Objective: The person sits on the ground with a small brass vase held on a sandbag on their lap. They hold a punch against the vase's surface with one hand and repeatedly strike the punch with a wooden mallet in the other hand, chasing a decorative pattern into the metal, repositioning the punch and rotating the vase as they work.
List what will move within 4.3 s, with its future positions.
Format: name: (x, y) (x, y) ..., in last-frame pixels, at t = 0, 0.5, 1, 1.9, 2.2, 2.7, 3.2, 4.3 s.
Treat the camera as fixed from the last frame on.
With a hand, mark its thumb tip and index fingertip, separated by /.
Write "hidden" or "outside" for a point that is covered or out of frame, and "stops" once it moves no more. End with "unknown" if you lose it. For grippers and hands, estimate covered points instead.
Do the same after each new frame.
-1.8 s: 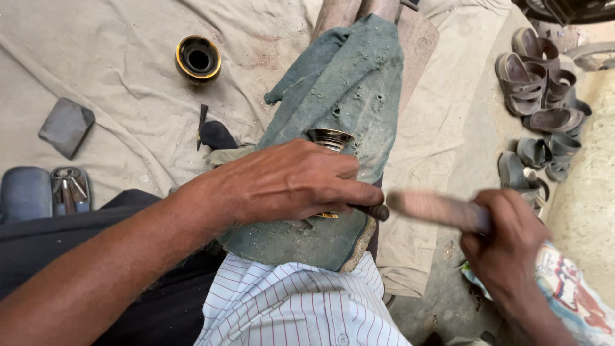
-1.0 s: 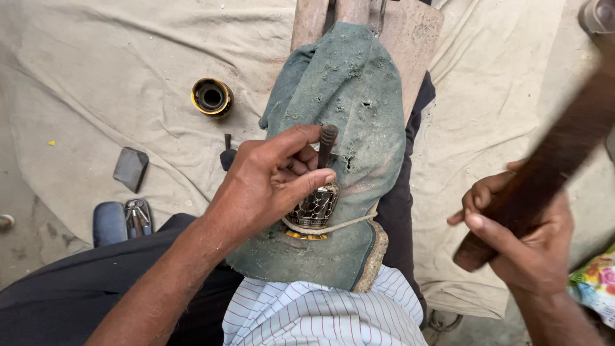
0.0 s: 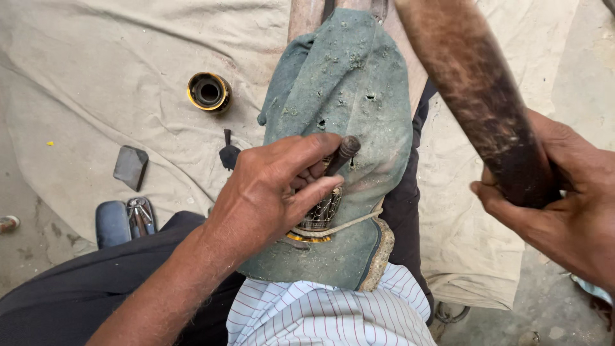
wooden mallet stick: (479, 96) (425, 148) (403, 138) (532, 103) (579, 185) (464, 151) (465, 125) (462, 143)
dark metal punch: (337, 161) (336, 166) (337, 165) (336, 166) (327, 160) (333, 166) (324, 159) (367, 165)
left hand: (341, 188)/(342, 143) (341, 186)/(340, 138) (336, 188)/(334, 149) (338, 189)/(334, 148) (335, 185)/(331, 142) (334, 189)/(333, 154) (328, 189)/(329, 145) (362, 191)/(369, 159)
right hand: (479, 187)/(477, 120) (474, 191)/(451, 128) (466, 190)/(458, 132) (475, 188)/(480, 135) (482, 192)/(499, 158) (483, 194)/(482, 145) (492, 186)/(494, 131) (476, 208)/(489, 149)

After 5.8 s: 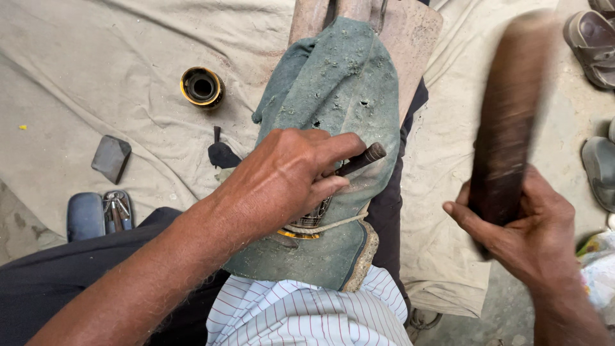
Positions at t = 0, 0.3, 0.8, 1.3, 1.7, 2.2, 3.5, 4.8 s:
wooden mallet stick: (507, 135) (460, 165) (452, 167) (456, 166) (521, 160) (469, 188) (433, 194) (482, 196)
dark metal punch: (355, 163) (354, 164) (354, 166) (351, 164) (351, 168) (350, 169) (369, 175) (367, 181)
left hand: (348, 192)/(357, 154) (349, 190)/(357, 156) (347, 191)/(354, 157) (344, 192)/(354, 158) (345, 192)/(358, 159) (340, 194)/(362, 158) (357, 197)/(373, 168) (348, 202)/(382, 171)
right hand: (451, 208)/(467, 172) (462, 219)/(474, 177) (446, 217)/(462, 183) (456, 221)/(472, 179) (465, 219)/(491, 168) (456, 227)/(483, 192) (435, 232)/(452, 191) (434, 240)/(451, 216)

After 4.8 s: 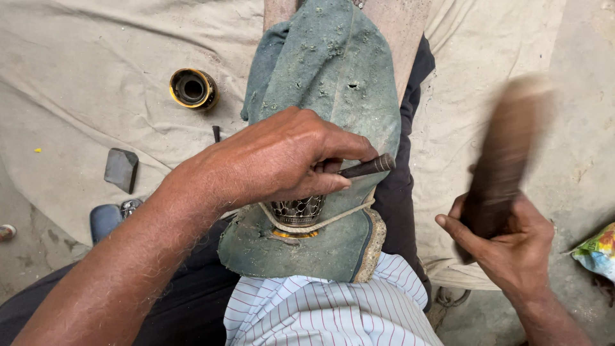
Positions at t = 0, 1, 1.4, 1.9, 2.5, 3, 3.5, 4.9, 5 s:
wooden mallet stick: (502, 168) (477, 166) (539, 89) (450, 120) (455, 112) (423, 137) (538, 58) (426, 121) (492, 95)
dark metal punch: (361, 169) (304, 164) (314, 171) (316, 173) (312, 168) (317, 169) (314, 168) (307, 172) (311, 173)
left hand: (342, 194)/(378, 156) (312, 192)/(301, 149) (319, 197)/(316, 156) (313, 196)/(310, 164) (313, 194)/(316, 153) (315, 191)/(321, 151) (313, 193)/(316, 154) (311, 197)/(306, 160) (311, 196)/(308, 154)
right hand: (449, 222)/(466, 194) (451, 208)/(470, 169) (482, 203)/(515, 154) (461, 202)/(467, 130) (457, 201)/(474, 118) (459, 193)/(473, 129) (448, 168)/(478, 137) (460, 199)/(468, 137) (465, 181)/(480, 130)

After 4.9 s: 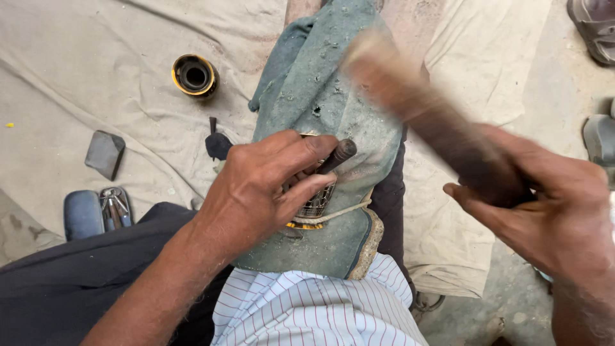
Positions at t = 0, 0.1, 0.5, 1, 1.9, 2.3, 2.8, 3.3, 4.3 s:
wooden mallet stick: (437, 125) (495, 107) (414, 113) (379, 141) (567, 103) (451, 130) (477, 108) (435, 160) (575, 153)
dark metal punch: (332, 161) (335, 162) (331, 163) (329, 172) (315, 168) (324, 165) (328, 165) (326, 170) (329, 165)
left hand: (332, 186)/(333, 149) (332, 185)/(335, 144) (328, 188)/(330, 151) (321, 189)/(322, 161) (329, 185)/(318, 146) (329, 185)/(323, 145) (330, 185)/(323, 148) stops
right hand: (463, 197)/(476, 141) (466, 183)/(482, 137) (450, 178)/(466, 118) (439, 197)/(432, 138) (487, 186)/(507, 149) (507, 173)/(495, 115) (506, 177)/(495, 118) (492, 179)/(474, 123) (504, 166)/(535, 101)

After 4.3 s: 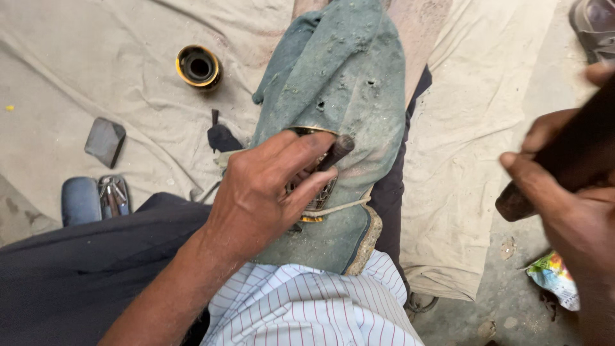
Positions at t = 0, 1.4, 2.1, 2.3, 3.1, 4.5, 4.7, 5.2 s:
wooden mallet stick: (572, 154) (426, 177) (446, 144) (469, 138) (422, 162) (439, 159) (440, 159) (568, 114)
dark metal punch: (332, 157) (329, 178) (332, 173) (334, 175) (327, 173) (331, 165) stops
left hand: (332, 177)/(330, 142) (328, 195)/(334, 160) (326, 193)/(332, 164) (326, 193)/(333, 162) (325, 191)/(332, 155) stops
right hand: (503, 165)/(536, 102) (478, 206)/(469, 167) (455, 185)/(461, 148) (460, 184)/(471, 170) (481, 197)/(472, 162) (487, 184)/(473, 149) (481, 194)/(464, 147) (491, 176)/(491, 145)

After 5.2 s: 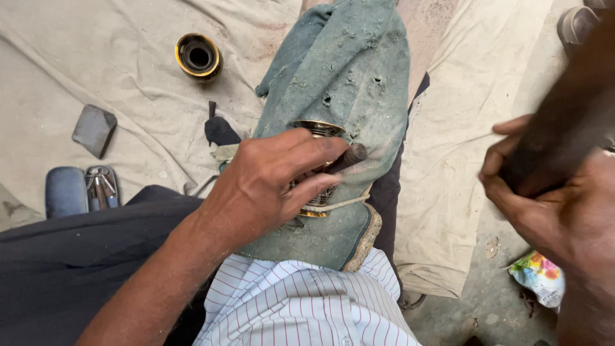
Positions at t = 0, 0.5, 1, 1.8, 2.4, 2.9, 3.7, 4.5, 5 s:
wooden mallet stick: (567, 120) (478, 149) (433, 153) (441, 173) (446, 150) (448, 174) (442, 177) (438, 189) (554, 212)
dark metal punch: (343, 161) (339, 166) (338, 165) (330, 172) (339, 169) (351, 181) (358, 187) (366, 192) (368, 187)
left hand: (337, 187)/(342, 152) (336, 185)/(339, 150) (332, 189)/(341, 154) (328, 189)/(340, 150) (340, 187)/(345, 155) (351, 196)/(353, 171) (351, 201)/(363, 167) (354, 204)/(368, 176) (356, 203)/(370, 175)
right hand: (491, 177)/(492, 147) (480, 178)/(485, 145) (483, 194)/(486, 150) (492, 189)/(483, 154) (497, 183)/(504, 157) (476, 206)/(486, 184) (478, 210)/(488, 181) (487, 209)/(489, 192) (489, 207)/(508, 193)

